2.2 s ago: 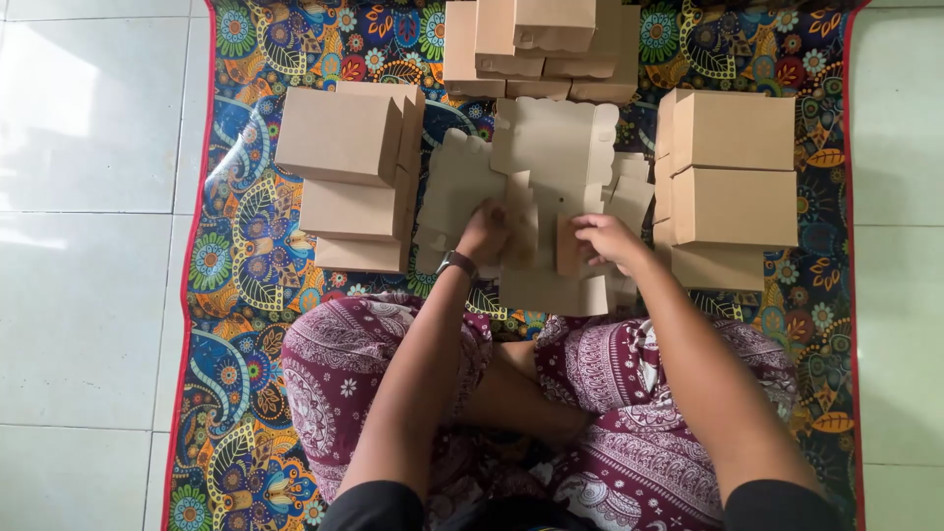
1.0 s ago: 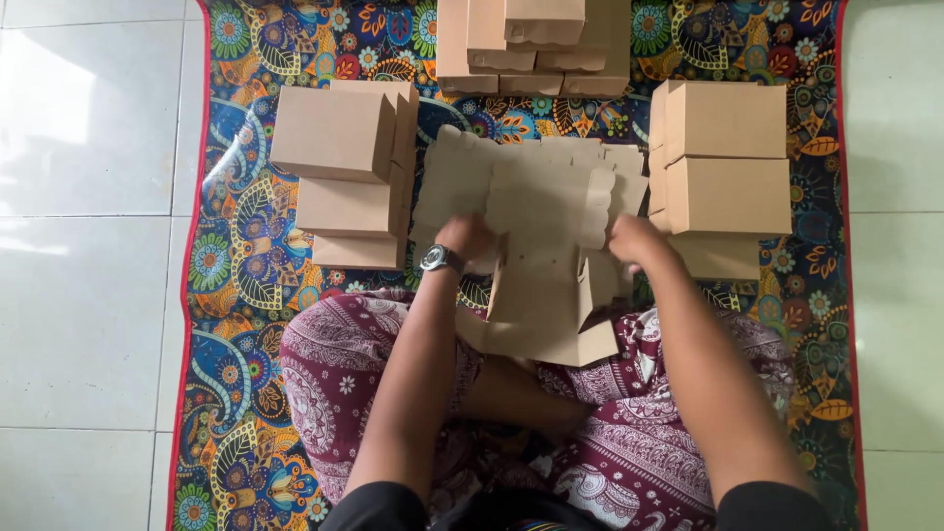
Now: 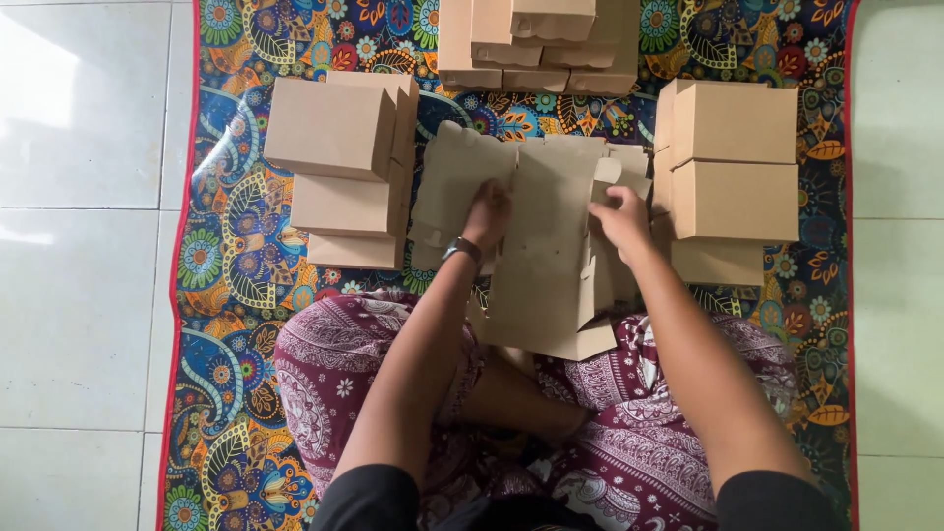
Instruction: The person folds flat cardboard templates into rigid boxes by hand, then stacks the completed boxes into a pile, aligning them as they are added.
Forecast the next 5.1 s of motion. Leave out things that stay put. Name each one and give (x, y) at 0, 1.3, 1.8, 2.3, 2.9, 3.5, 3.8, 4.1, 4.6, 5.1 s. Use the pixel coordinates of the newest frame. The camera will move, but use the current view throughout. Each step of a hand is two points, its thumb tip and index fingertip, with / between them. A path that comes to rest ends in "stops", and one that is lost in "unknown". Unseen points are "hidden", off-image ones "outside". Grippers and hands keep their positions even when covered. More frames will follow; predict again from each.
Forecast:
brown cardboard box template: (546, 251) (545, 248) (547, 248) (544, 251) (544, 252) (542, 231) (535, 218) (560, 197) (533, 202) (532, 200)
left hand: (502, 196)/(498, 187) (498, 179)/(519, 158) (506, 170)/(509, 162) (504, 177)/(503, 170) (505, 169)/(499, 172) (518, 182)/(519, 192) (481, 166)/(490, 173) (518, 182)/(520, 188) (501, 188)/(492, 200) (483, 197)/(442, 184)
right hand: (587, 206)/(605, 194) (586, 193)/(597, 160) (582, 189)/(586, 179) (591, 175)/(591, 181) (587, 179)/(590, 185) (621, 158)/(606, 172) (579, 191)/(576, 197) (607, 176)/(601, 180) (579, 191)/(585, 182) (575, 208)/(580, 195)

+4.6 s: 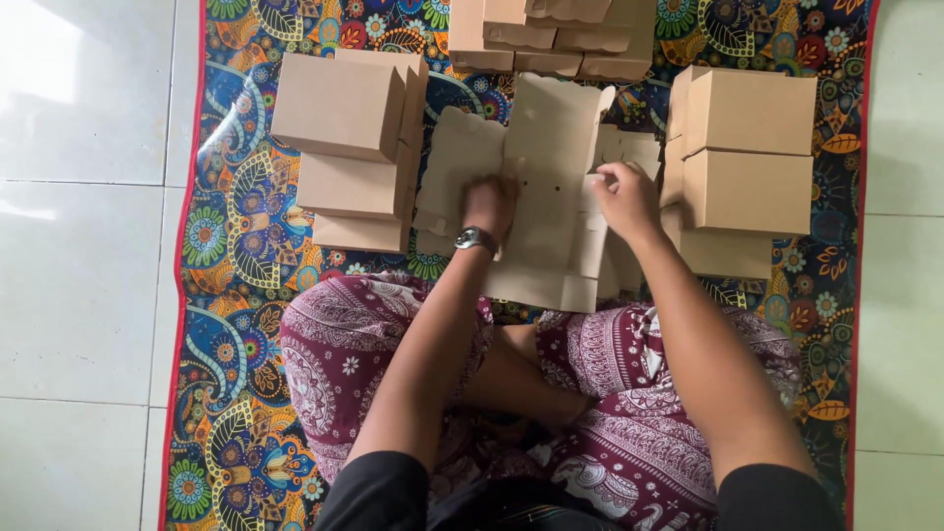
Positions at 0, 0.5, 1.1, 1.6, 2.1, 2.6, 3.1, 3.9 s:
left hand: (513, 177)/(504, 189) (495, 185)/(453, 171) (498, 186)/(466, 173) (534, 255)/(538, 231) (508, 250)/(514, 242) (507, 219)/(500, 178) (512, 230)/(511, 192) (516, 236)/(519, 201)
right hand: (593, 182)/(599, 173) (588, 199)/(594, 186) (602, 203)/(595, 179) (578, 251)/(573, 247) (568, 263)/(557, 250) (574, 256)/(566, 217) (608, 243)/(607, 234) (558, 287)/(552, 244)

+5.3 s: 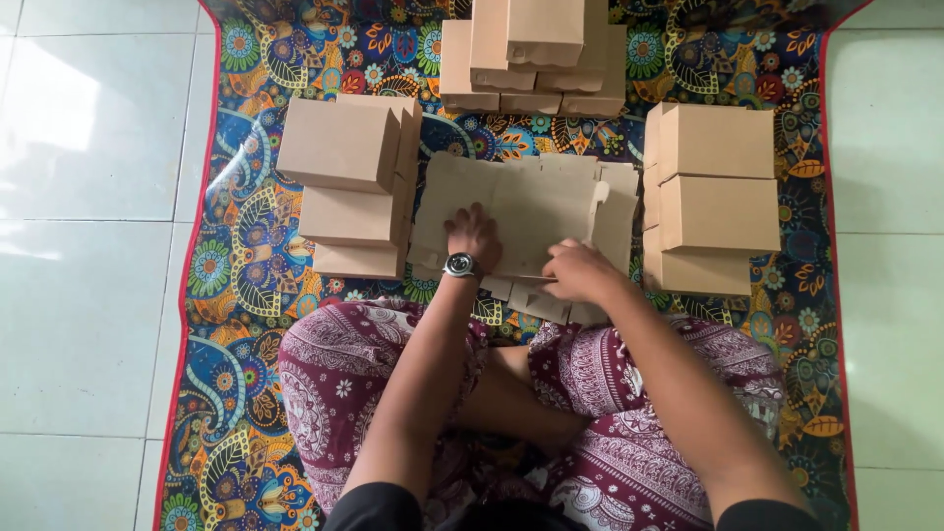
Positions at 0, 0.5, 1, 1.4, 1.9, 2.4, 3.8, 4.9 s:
brown cardboard box template: (534, 224) (537, 227) (543, 228) (543, 250) (537, 256) (533, 261) (537, 240) (542, 204)
left hand: (493, 240)/(491, 231) (532, 245)/(530, 225) (531, 271)/(530, 243) (518, 230)/(521, 208) (519, 248)/(515, 226) (485, 200)/(493, 190) (507, 251)/(525, 222) (479, 248)/(468, 248)
right hand: (547, 288)/(546, 279) (555, 246)/(564, 228) (566, 245)/(560, 228) (545, 301)/(555, 286) (587, 205)/(610, 188) (585, 203)/(573, 189) (561, 236)/(551, 222) (515, 270)/(505, 257)

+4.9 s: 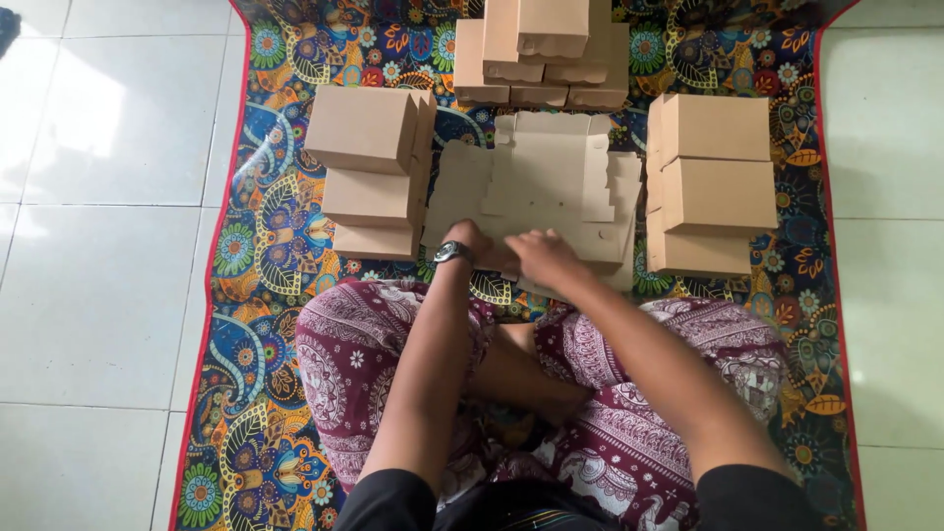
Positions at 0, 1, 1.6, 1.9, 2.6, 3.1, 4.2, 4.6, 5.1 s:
brown cardboard box template: (546, 195) (553, 183) (553, 180) (552, 182) (558, 178) (558, 178) (562, 187) (545, 183) (534, 179)
left hand: (485, 239)/(474, 240) (510, 243)/(509, 227) (510, 238)/(499, 220) (509, 243)/(501, 225) (510, 238)/(509, 231) (517, 242)/(511, 218) (530, 238)/(516, 232) (492, 223)/(478, 180) (565, 235)/(558, 219)
right hand: (519, 254)/(510, 244) (530, 241)/(525, 237) (526, 240)/(522, 233) (530, 238)/(523, 232) (531, 237)/(525, 226) (526, 239)/(524, 223) (537, 244)/(534, 234) (579, 206)/(600, 181) (589, 228)/(600, 211)

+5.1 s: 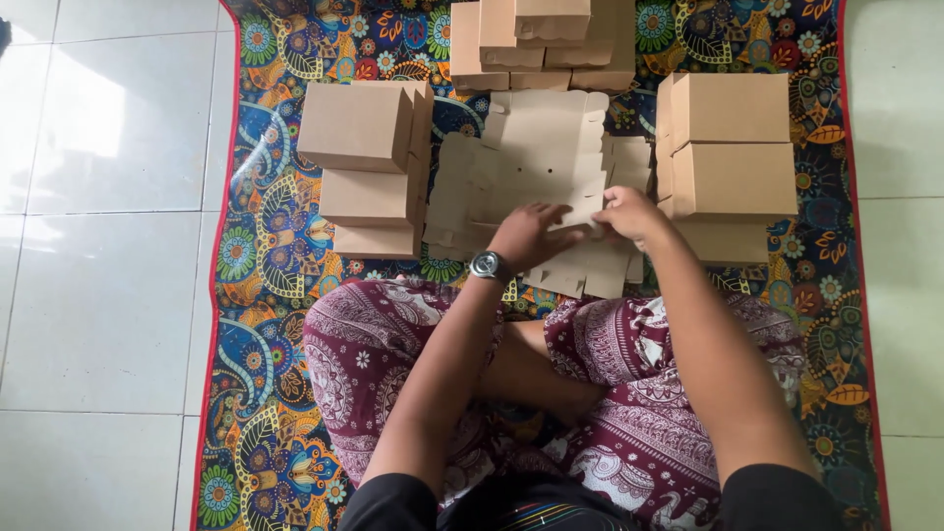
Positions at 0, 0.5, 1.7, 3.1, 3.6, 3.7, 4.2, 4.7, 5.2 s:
brown cardboard box template: (537, 170) (536, 169) (535, 175) (577, 182) (575, 183) (576, 183) (579, 185) (580, 184) (537, 148)
left hand: (570, 226)/(562, 211) (551, 215)/(554, 211) (503, 204)/(469, 182) (538, 195)/(535, 197) (532, 196)/(530, 197) (532, 198)/(531, 198) (548, 198)/(535, 201) (551, 201)/(542, 180) (487, 166)/(489, 160)
right hand: (596, 218)/(608, 198) (565, 219)/(597, 196) (569, 224)/(587, 204) (565, 188)/(566, 180) (548, 199)/(550, 191) (547, 200)/(550, 193) (551, 196)/(552, 189) (551, 202)/(547, 198) (587, 164)/(618, 157)

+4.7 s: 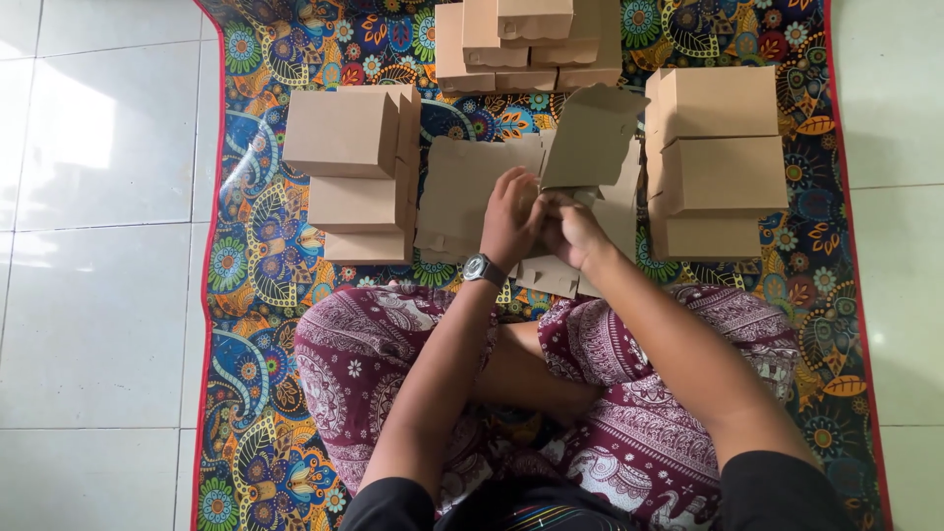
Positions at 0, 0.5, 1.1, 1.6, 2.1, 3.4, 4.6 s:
brown cardboard box template: (572, 180) (528, 144) (505, 182) (509, 184) (508, 181) (528, 193) (577, 175)
left hand: (544, 198)/(533, 177) (478, 164)/(480, 158) (532, 184)/(519, 183) (520, 187)/(517, 169) (540, 201)/(543, 186) (486, 181)/(490, 176) (547, 203)/(548, 196)
right hand: (544, 198)/(540, 195) (578, 159)/(610, 151) (514, 221)/(546, 187) (545, 206)/(550, 206) (549, 200)/(555, 206) (571, 169)/(582, 173) (565, 176)/(567, 189)

